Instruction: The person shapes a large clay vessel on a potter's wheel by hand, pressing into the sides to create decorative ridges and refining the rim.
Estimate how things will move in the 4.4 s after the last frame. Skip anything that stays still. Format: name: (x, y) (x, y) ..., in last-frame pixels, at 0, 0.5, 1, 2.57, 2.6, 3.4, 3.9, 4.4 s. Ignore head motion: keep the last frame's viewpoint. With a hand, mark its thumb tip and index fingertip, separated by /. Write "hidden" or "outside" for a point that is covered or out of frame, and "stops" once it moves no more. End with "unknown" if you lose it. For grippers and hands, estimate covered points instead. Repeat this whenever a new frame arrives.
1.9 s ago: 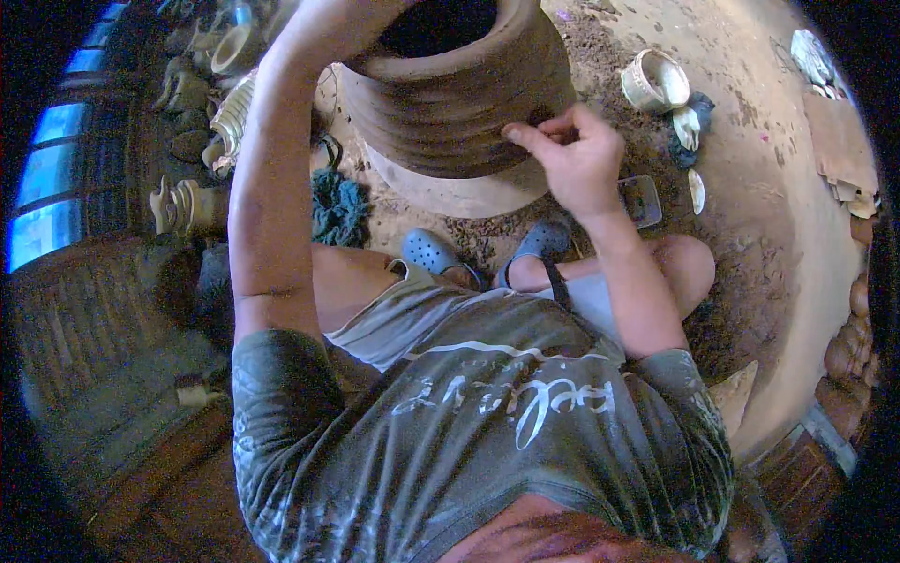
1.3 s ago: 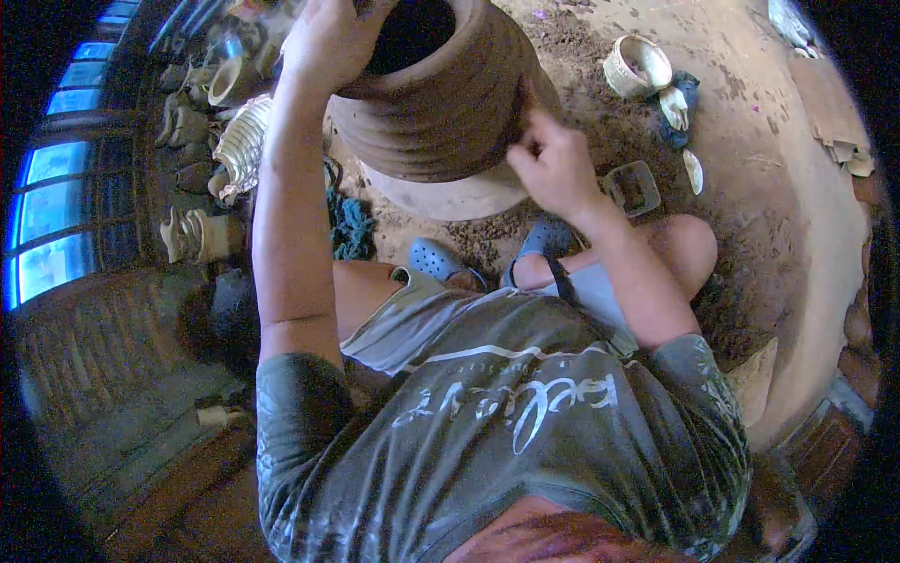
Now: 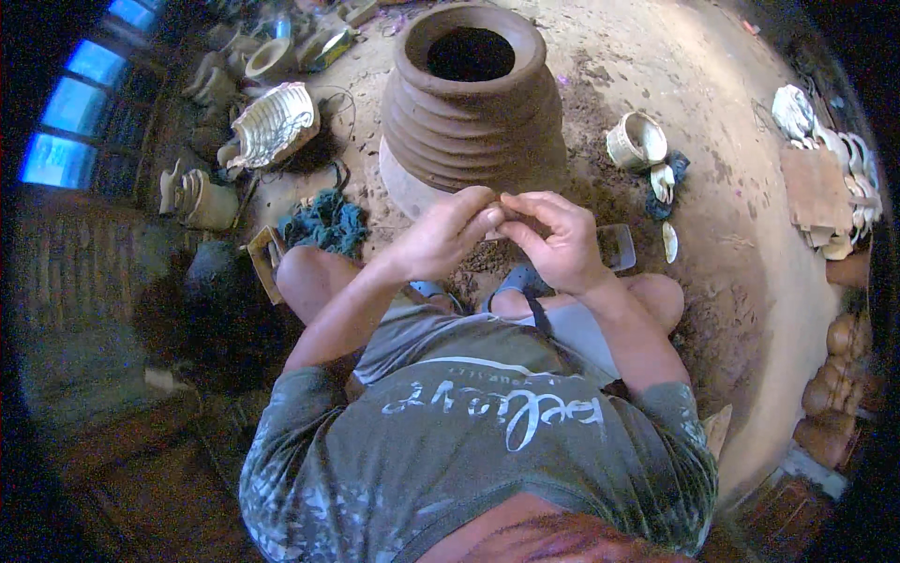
large ridged clay vessel: (472, 101) (476, 95) (465, 95) (471, 100) (472, 101) (470, 106) (494, 98) (486, 100)
left hand: (501, 214)/(495, 216) (424, 13)/(400, 15) (434, 6)/(402, 3) (426, 1)/(392, 7) (426, 1)/(393, 7) (456, 16)/(416, 11) (458, 16)/(415, 11) (458, 15)/(427, 12)
right hand: (509, 225)/(508, 203) (532, 150)/(536, 132) (484, 115)/(497, 111) (500, 136)/(522, 94) (493, 141)/(519, 95) (522, 107)/(532, 76) (460, 137)/(485, 95) (489, 118)/(509, 81)

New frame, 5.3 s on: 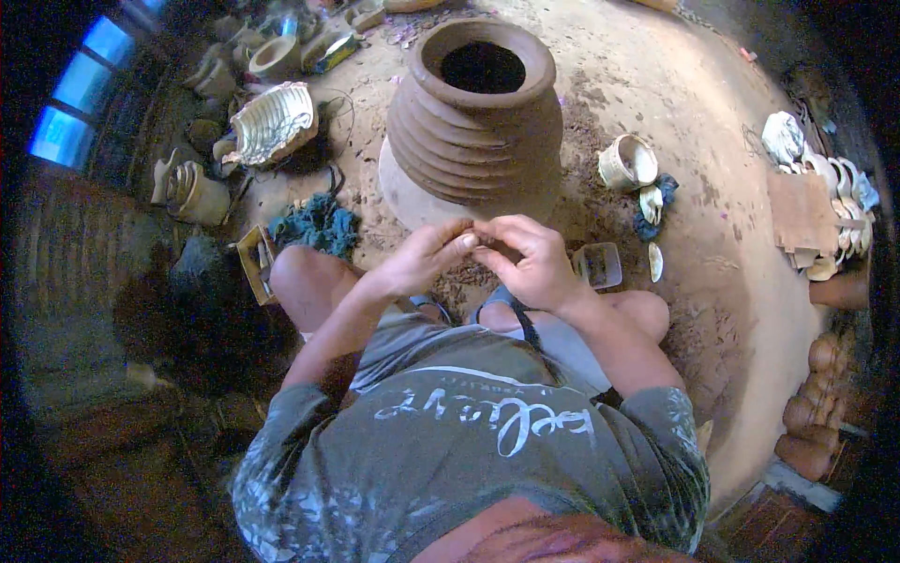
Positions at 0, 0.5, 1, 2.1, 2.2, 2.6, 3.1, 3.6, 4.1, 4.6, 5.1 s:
left hand: (477, 240)/(483, 238) (465, 271)/(466, 249) (479, 272)/(473, 247) (398, 214)/(400, 186) (390, 216)/(391, 186) (414, 249)/(411, 235) (511, 269)/(511, 268) (504, 281)/(502, 271) (436, 255)/(431, 253) (425, 248)/(419, 240) (498, 257)/(500, 264)
right hand: (487, 251)/(484, 233) (522, 187)/(525, 180) (465, 133)/(469, 129) (498, 137)/(496, 130) (520, 137)/(519, 130) (536, 142)/(554, 117) (480, 166)/(511, 134) (477, 140)/(472, 131) (489, 141)/(477, 130) (548, 174)/(550, 165) (503, 266)/(503, 251)

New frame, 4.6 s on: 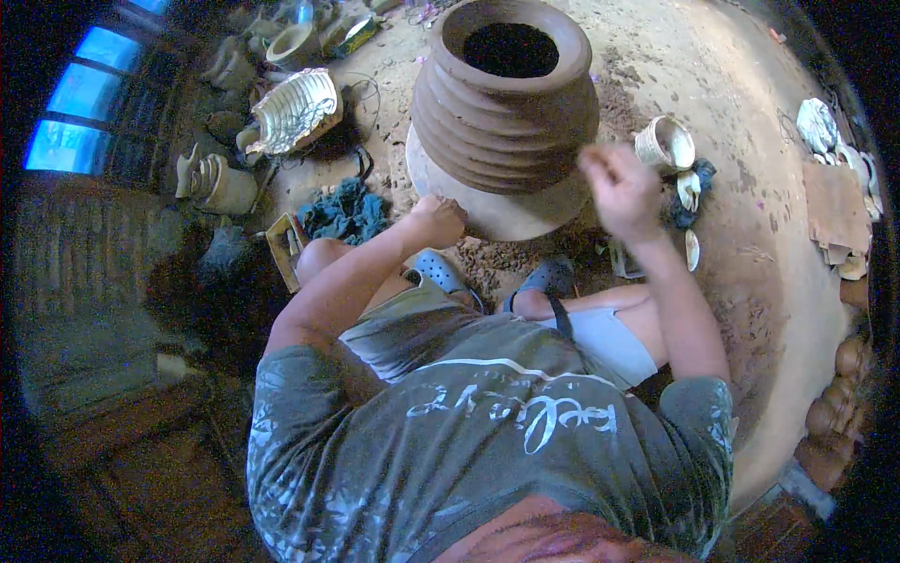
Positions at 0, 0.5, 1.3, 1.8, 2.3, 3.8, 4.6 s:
round potter's wheel: (495, 203) (496, 200) (496, 197) (480, 197) (490, 204) (493, 206) (467, 200)
left hand: (458, 236)/(451, 227) (533, 249)/(534, 254) (498, 245)/(486, 217) (516, 235)/(508, 214) (480, 234)/(475, 226) (546, 263)/(550, 251) (604, 236)/(600, 236)
right hand: (585, 164)/(586, 153) (538, 259)/(537, 243) (564, 214)/(565, 210) (498, 152)/(496, 146) (498, 145)/(496, 139) (607, 102)/(602, 109) (511, 172)/(521, 181)

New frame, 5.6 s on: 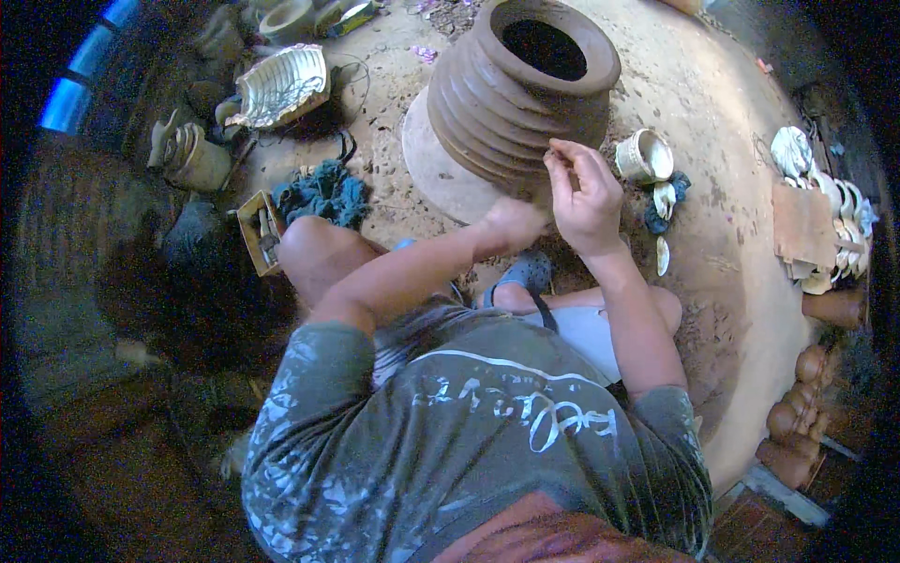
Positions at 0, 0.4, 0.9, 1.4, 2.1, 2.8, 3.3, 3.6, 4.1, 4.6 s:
round potter's wheel: (471, 189) (471, 189) (485, 192) (496, 189) (484, 192) (482, 192) (486, 196) (485, 198) (498, 191) (498, 191)
left hand: (537, 233)/(533, 230) (511, 228)/(506, 224) (490, 226)/(488, 215) (524, 232)/(522, 247) (476, 221)/(455, 195) (485, 218)/(469, 201) (415, 196)/(425, 168) (404, 184)/(422, 158) (502, 245)/(499, 242) (518, 245)/(516, 254)
right hand: (549, 157)/(553, 149) (509, 126)/(513, 124) (565, 144)/(563, 139) (530, 244)/(528, 231) (562, 191)/(562, 186) (509, 136)/(514, 134) (543, 146)/(545, 141) (605, 137)/(604, 125) (517, 254)/(509, 233) (526, 261)/(529, 249)

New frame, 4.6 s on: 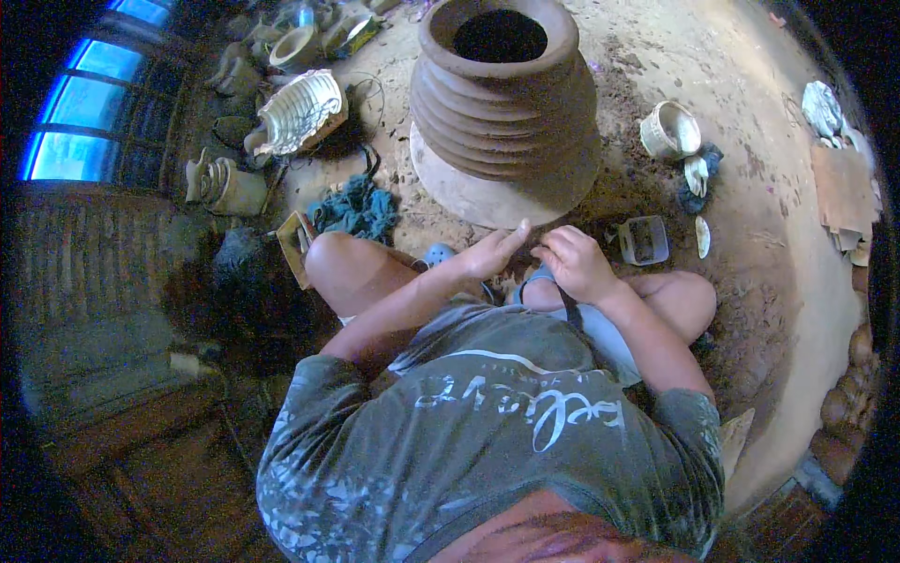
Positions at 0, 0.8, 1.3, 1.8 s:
round potter's wheel: (502, 190) (501, 191) (502, 190) (483, 188)
left hand: (533, 240)/(535, 250) (467, 214)/(460, 198) (499, 219)/(496, 205) (523, 216)/(517, 205)
right hand: (539, 256)/(541, 244) (572, 227)/(570, 217) (569, 195)/(569, 180) (506, 152)/(504, 144)

